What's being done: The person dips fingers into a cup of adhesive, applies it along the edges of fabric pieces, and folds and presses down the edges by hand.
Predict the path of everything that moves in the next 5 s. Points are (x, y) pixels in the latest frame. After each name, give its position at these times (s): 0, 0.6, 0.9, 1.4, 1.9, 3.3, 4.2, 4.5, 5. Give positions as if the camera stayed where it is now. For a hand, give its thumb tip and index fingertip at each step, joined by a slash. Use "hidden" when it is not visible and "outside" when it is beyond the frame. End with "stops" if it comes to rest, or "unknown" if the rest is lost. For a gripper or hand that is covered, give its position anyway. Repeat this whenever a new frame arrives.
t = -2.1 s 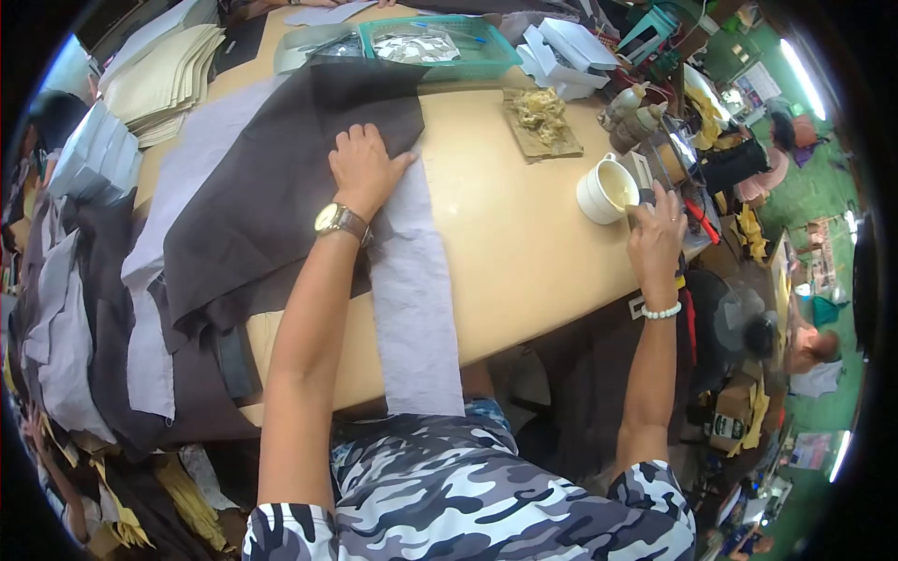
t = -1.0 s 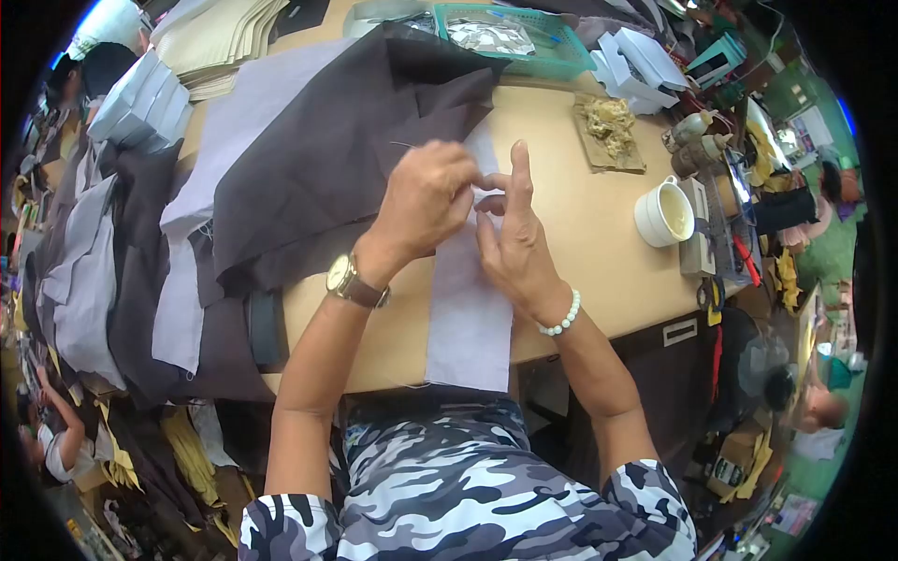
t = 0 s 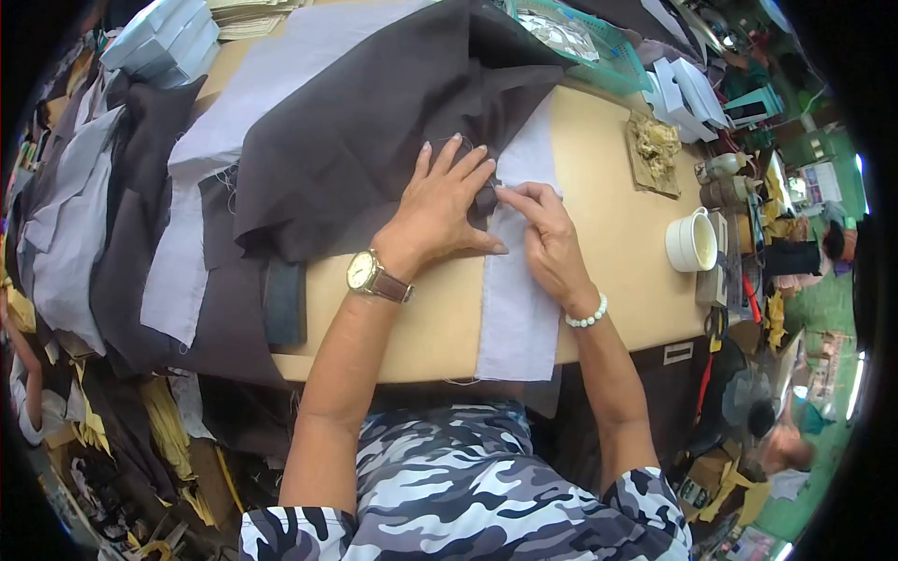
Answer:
left hand: (498, 253)/(491, 163) (471, 193)/(483, 162) (470, 185)/(487, 165) (455, 181)/(473, 172) (460, 203)/(473, 178) (436, 196)/(469, 177) stops
right hand: (537, 230)/(505, 198) (537, 231)/(508, 199) (529, 231)/(503, 199) (525, 237)/(500, 208) (523, 237)/(499, 213) (709, 273)/(705, 250) (528, 250)/(498, 233) (512, 322)/(482, 308) (508, 315)/(483, 298)

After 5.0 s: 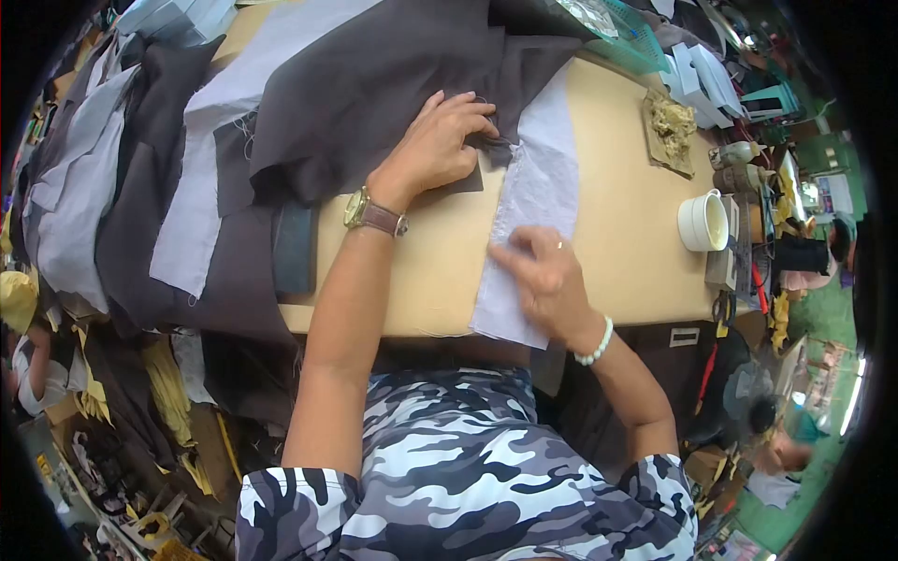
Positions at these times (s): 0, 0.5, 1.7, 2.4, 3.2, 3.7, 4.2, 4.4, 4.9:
dark brown fabric piece with lavender lining: (379, 98) (379, 98) (379, 98) (379, 98) outside (50, 197) hidden hidden hidden
dark brown fabric piece with lavender lining: hidden hidden hidden hidden hidden hidden (249, 375) (254, 367) (208, 401)
left hand: (456, 147)/(488, 134) (456, 146)/(488, 133) (458, 144)/(490, 133) (476, 109)/(465, 45) unknown
right hand: (522, 270)/(499, 251) (510, 324)/(488, 302) (498, 350)/(487, 312) (602, 124)/(624, 100) (609, 123)/(627, 113) (607, 123)/(627, 115) (601, 119)/(622, 113) stops

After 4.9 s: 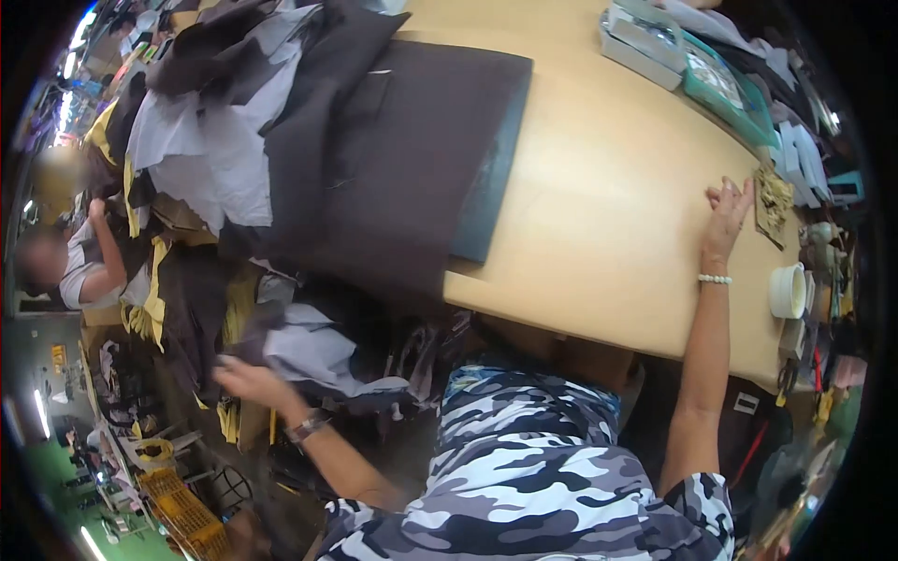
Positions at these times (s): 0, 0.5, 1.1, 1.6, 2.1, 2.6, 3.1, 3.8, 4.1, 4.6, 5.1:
dark brown fabric piece with lavender lining: (302, 351) (570, 87) (574, 118) (595, 118) (676, 162) (609, 152) (616, 151) (716, 142) (679, 128) (654, 134) (678, 182)
left hand: (224, 355)/(229, 361) (647, 53)/(644, 30) (598, 219)/(600, 182) (497, 203)/(519, 158) (612, 81)/(620, 66) (572, 34)/(586, 1) (549, 203)/(605, 170) outside unknown
right hand: (725, 182)/(742, 178) (753, 199)/(766, 196) (689, 201)/(735, 163) (714, 206)/(740, 166) (814, 275)/(795, 229) (606, 315)/(667, 235) (712, 234)/(711, 195) unknown

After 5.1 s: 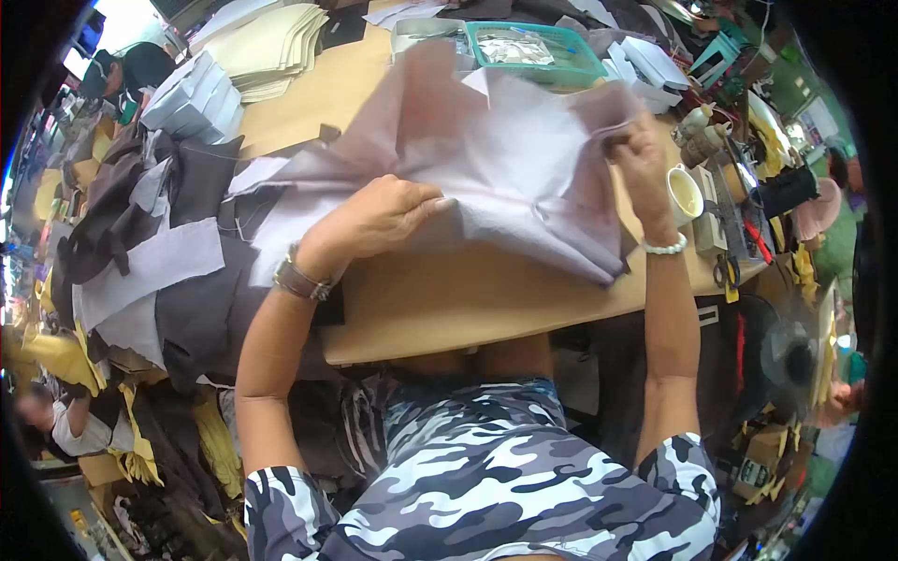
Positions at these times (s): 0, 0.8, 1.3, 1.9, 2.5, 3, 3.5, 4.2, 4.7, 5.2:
dark brown fabric piece with lavender lining: (449, 182) (448, 224) (471, 212) (465, 215) (470, 199) (476, 207) (483, 210) (444, 157) (424, 131) (458, 86)
left hand: (439, 208)/(428, 210) (378, 305)/(421, 280) (477, 79)/(492, 54) (402, 88)/(354, 88) (387, 83)/(365, 83) (419, 105)/(389, 93) (354, 142)/(366, 100) (231, 18)/outside (257, 233)/(284, 219) (153, 145)/(150, 123)
right hand: (610, 147)/(609, 98) (578, 270)/(615, 203) (635, 221)/(685, 193) (580, 196)/(604, 136) (619, 163)/(637, 127) (602, 168)/(637, 140) (646, 154)/(659, 94) outside (545, 233)/(515, 196) (649, 128)/(652, 88)

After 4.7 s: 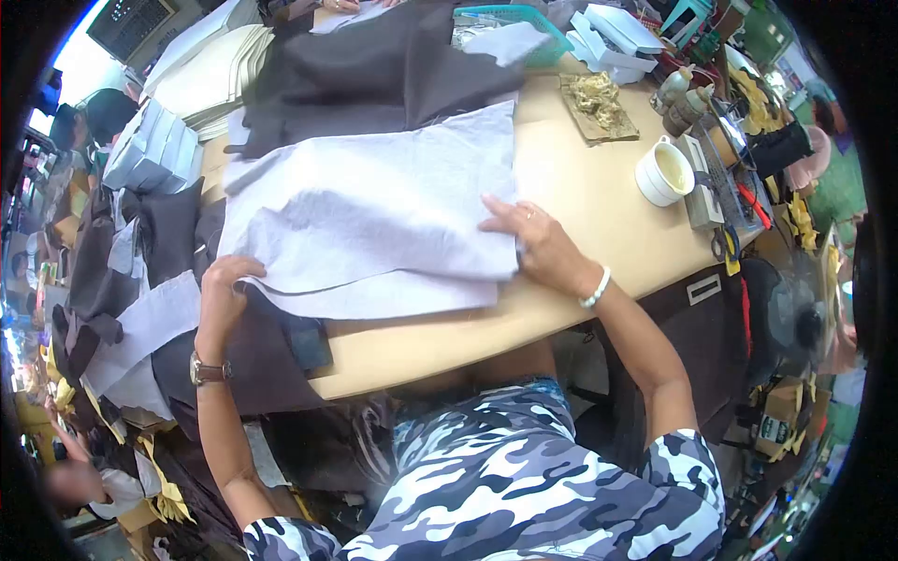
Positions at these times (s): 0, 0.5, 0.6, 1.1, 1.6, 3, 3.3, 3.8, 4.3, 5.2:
dark brown fabric piece with lavender lining: (379, 147) (397, 101) (388, 117) (369, 206) (363, 176) (384, 194) (384, 184) (388, 168) (371, 140) (392, 125)
left hand: (230, 285)/(253, 267) (106, 230)/(99, 208) (82, 230)/(70, 205) (135, 118)/(131, 87) (441, 168)/(442, 118) (497, 212)/(535, 240) (501, 238)/(483, 224) (369, 169)/(383, 163) (386, 93)/(386, 70) (488, 184)/(468, 138)
right hand: (524, 237)/(485, 204) (626, 120)/(626, 70) (690, 60)/(692, 10) outside (511, 135)/(562, 91) (559, 119)/(585, 73) (582, 191)/(613, 121) (577, 269)/(585, 216) (565, 285)/(572, 234) (673, 202)/(692, 177)

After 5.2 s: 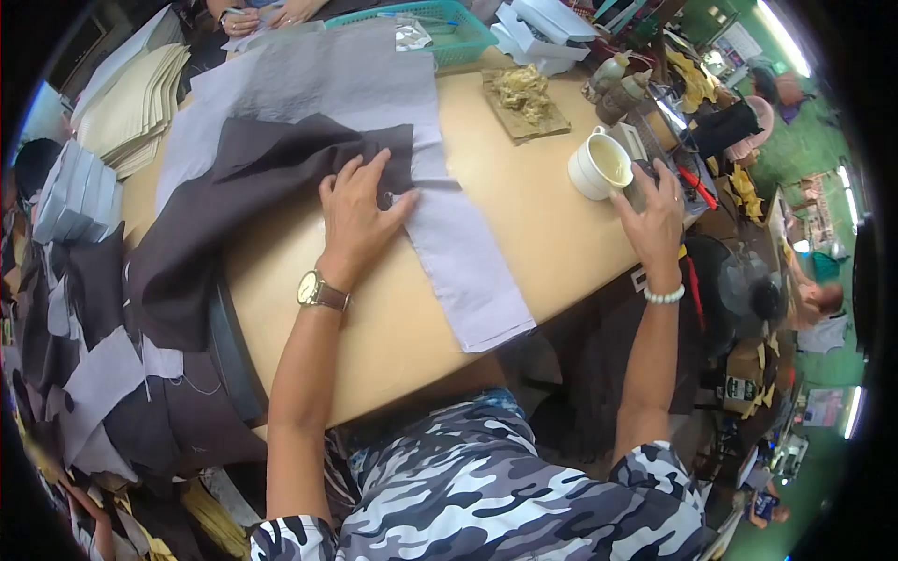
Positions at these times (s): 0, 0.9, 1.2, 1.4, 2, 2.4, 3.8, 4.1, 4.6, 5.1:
dark brown fabric piece with lavender lining: (302, 147) (297, 148) (301, 152) (292, 164) (272, 166) (284, 156) stops
left hand: (410, 199)/(385, 152) (392, 183)/(393, 168) (384, 174)/(385, 165) (374, 176)/(380, 166) (378, 194)/(380, 176) (370, 194)/(378, 178) unknown
right hand: (613, 197)/(632, 168) (595, 175)/(621, 165) (644, 188)/(636, 177) (634, 198)/(621, 185) (434, 212)/(403, 198) (426, 211)/(400, 201) (454, 242)/(431, 241) (445, 243)/(424, 237) (438, 237)/(413, 222) (458, 270)/(433, 257)

